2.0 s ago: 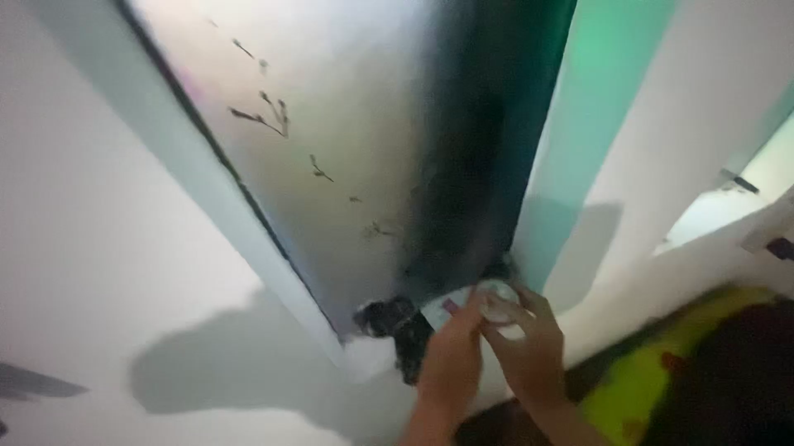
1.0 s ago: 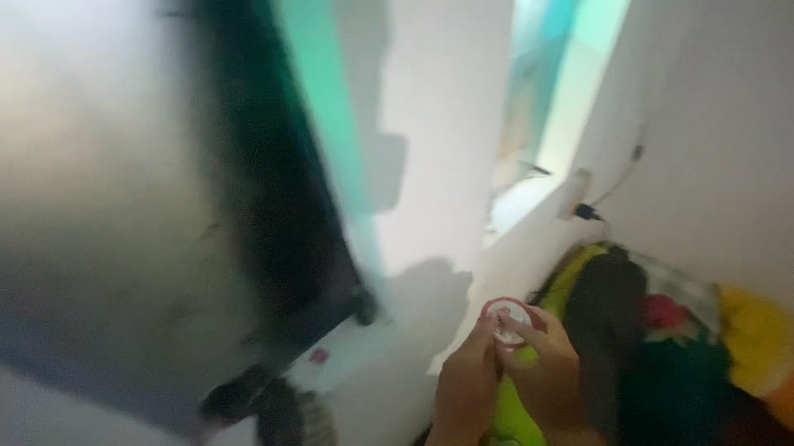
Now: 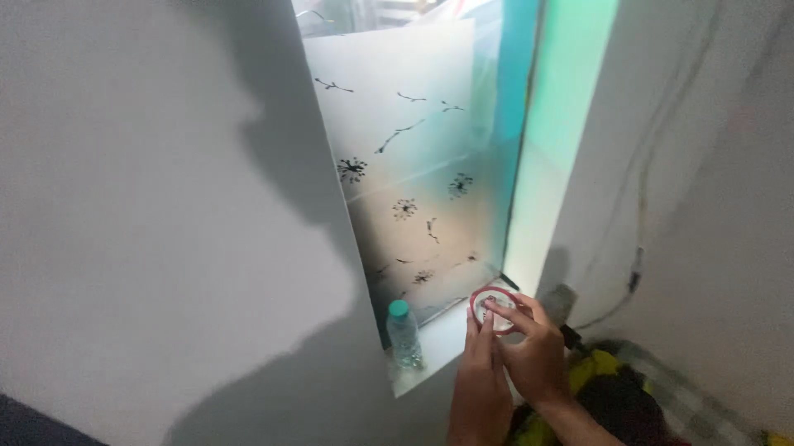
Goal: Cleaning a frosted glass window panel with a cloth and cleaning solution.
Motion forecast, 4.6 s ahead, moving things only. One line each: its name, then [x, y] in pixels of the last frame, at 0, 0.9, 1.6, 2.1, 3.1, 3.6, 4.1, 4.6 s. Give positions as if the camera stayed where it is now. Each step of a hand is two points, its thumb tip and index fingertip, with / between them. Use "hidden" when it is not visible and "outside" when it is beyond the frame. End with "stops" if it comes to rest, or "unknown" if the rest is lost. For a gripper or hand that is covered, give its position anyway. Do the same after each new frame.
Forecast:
plastic cup with red-rimmed lid: [495, 311] [453, 306] [442, 305] stops
small dark green bottle: outside outside outside outside outside outside [527, 391] [530, 273]
left hand: [492, 342]/[485, 311] [456, 369]/[444, 339] outside outside outside outside [523, 393]/[532, 376] [527, 273]/[526, 256]
right hand: [482, 329]/[492, 302] [441, 340]/[460, 297] outside outside outside outside [529, 385]/[536, 365] [528, 266]/[532, 257]

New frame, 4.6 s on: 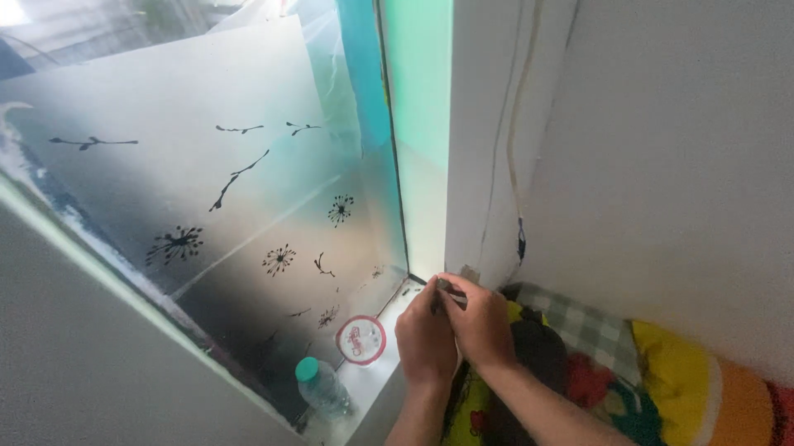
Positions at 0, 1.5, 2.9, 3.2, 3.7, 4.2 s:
small dark green bottle: [444, 295] [422, 292] stops
left hand: [442, 298]/[436, 277] [398, 354]/[380, 335] outside unknown
right hand: [440, 289]/[441, 275] [398, 345]/[407, 303] outside outside outside outside

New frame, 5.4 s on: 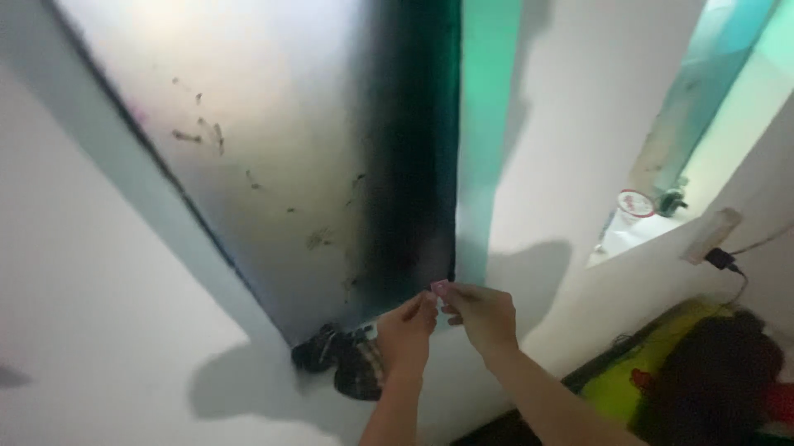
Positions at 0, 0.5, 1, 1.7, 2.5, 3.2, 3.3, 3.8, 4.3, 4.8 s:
small pink and white packet: [437, 290] [555, 309] [676, 263] [647, 228] [651, 218] [654, 209] stops
left hand: [429, 295]/[427, 294] [541, 316]/[545, 322] [658, 265]/[655, 273] [638, 230]/[634, 237] [609, 238]/[602, 244] [602, 240]/[598, 248] [607, 229]/[610, 240] [619, 226]/[621, 236] [540, 249]/[546, 256] [391, 301]/[393, 300]
right hand: [446, 289]/[445, 292] [563, 311]/[557, 308] [684, 266]/[674, 267] [645, 234]/[637, 238] [615, 238]/[614, 236] [612, 245]/[618, 237] [616, 233]/[622, 229] [633, 234]/[635, 240] [551, 261]/[555, 259] [405, 285]/[409, 279]

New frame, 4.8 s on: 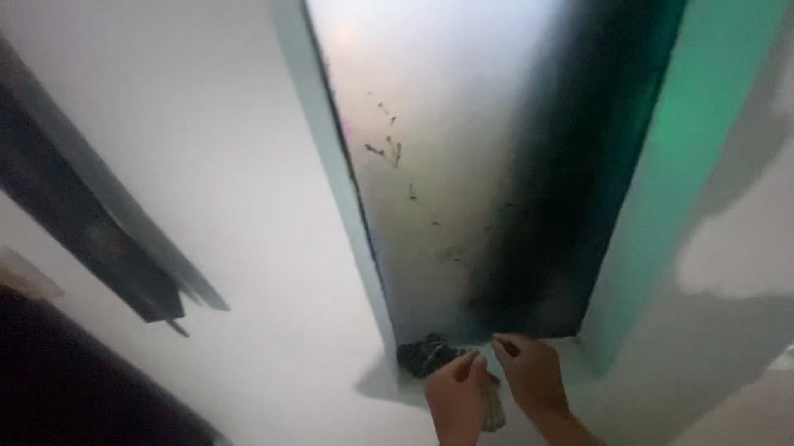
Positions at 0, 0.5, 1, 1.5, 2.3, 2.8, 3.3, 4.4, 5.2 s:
black pen: hidden hidden [475, 359] [491, 378] [496, 348] [577, 338] [597, 360] outside outside
left hand: [478, 355]/[478, 353] [454, 352]/[455, 350] [456, 356]/[453, 354] [468, 357]/[463, 355] [486, 356]/[484, 364] [570, 357]/[562, 357] [587, 379]/[587, 382] outside outside
right hand: [493, 342]/[497, 336] [477, 359]/[482, 370] [484, 362]/[488, 367] [502, 389]/[503, 381] [502, 364]/[505, 372] [589, 370]/[583, 370] [611, 396]/[608, 394] outside outside

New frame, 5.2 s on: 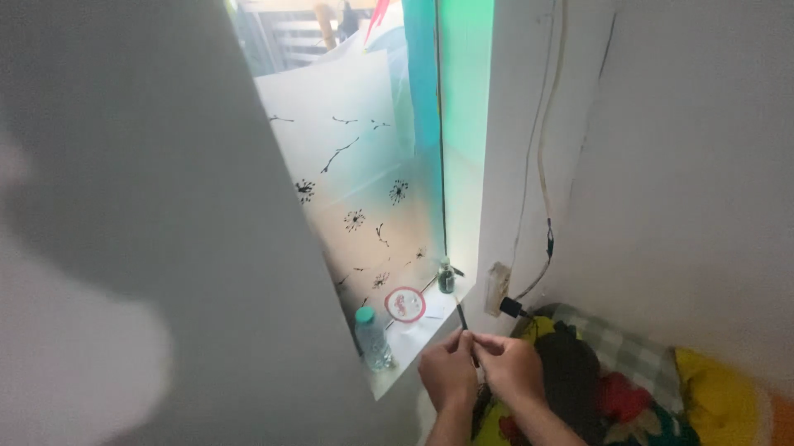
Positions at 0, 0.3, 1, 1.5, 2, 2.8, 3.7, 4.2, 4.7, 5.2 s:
black pen: [464, 322] [448, 300] [432, 295] [439, 292] [439, 292] hidden hidden hidden hidden hidden
left hand: [465, 333]/[458, 331] [445, 308]/[442, 307] [433, 326]/[423, 326] [415, 343]/[413, 346] [390, 373]/[398, 376] outside unknown
right hand: [475, 341]/[475, 338] [452, 319]/[451, 318] [438, 309]/[442, 304] [428, 313]/[444, 310] [398, 340]/[417, 324] outside unknown

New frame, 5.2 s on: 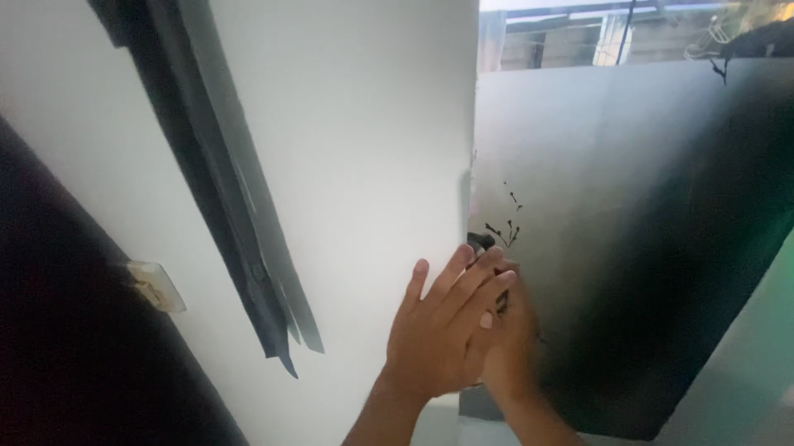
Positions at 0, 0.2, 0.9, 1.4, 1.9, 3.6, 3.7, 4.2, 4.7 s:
dark checked cloth: [486, 266] [485, 274] [490, 311] [484, 264] [489, 298] [479, 358] [478, 377] [477, 317] [461, 432]
left hand: [485, 316]/[506, 275] [488, 327]/[503, 297] [501, 374]/[501, 346] [485, 299]/[490, 278] [493, 321]/[484, 313] [487, 356]/[484, 352] [485, 357]/[486, 349] [493, 375]/[503, 343] [492, 360]/[494, 343]
right hand: [479, 281]/[478, 273] [480, 298]/[477, 286] [483, 329]/[482, 321] [474, 281]/[487, 260] [482, 304]/[486, 290] unknown

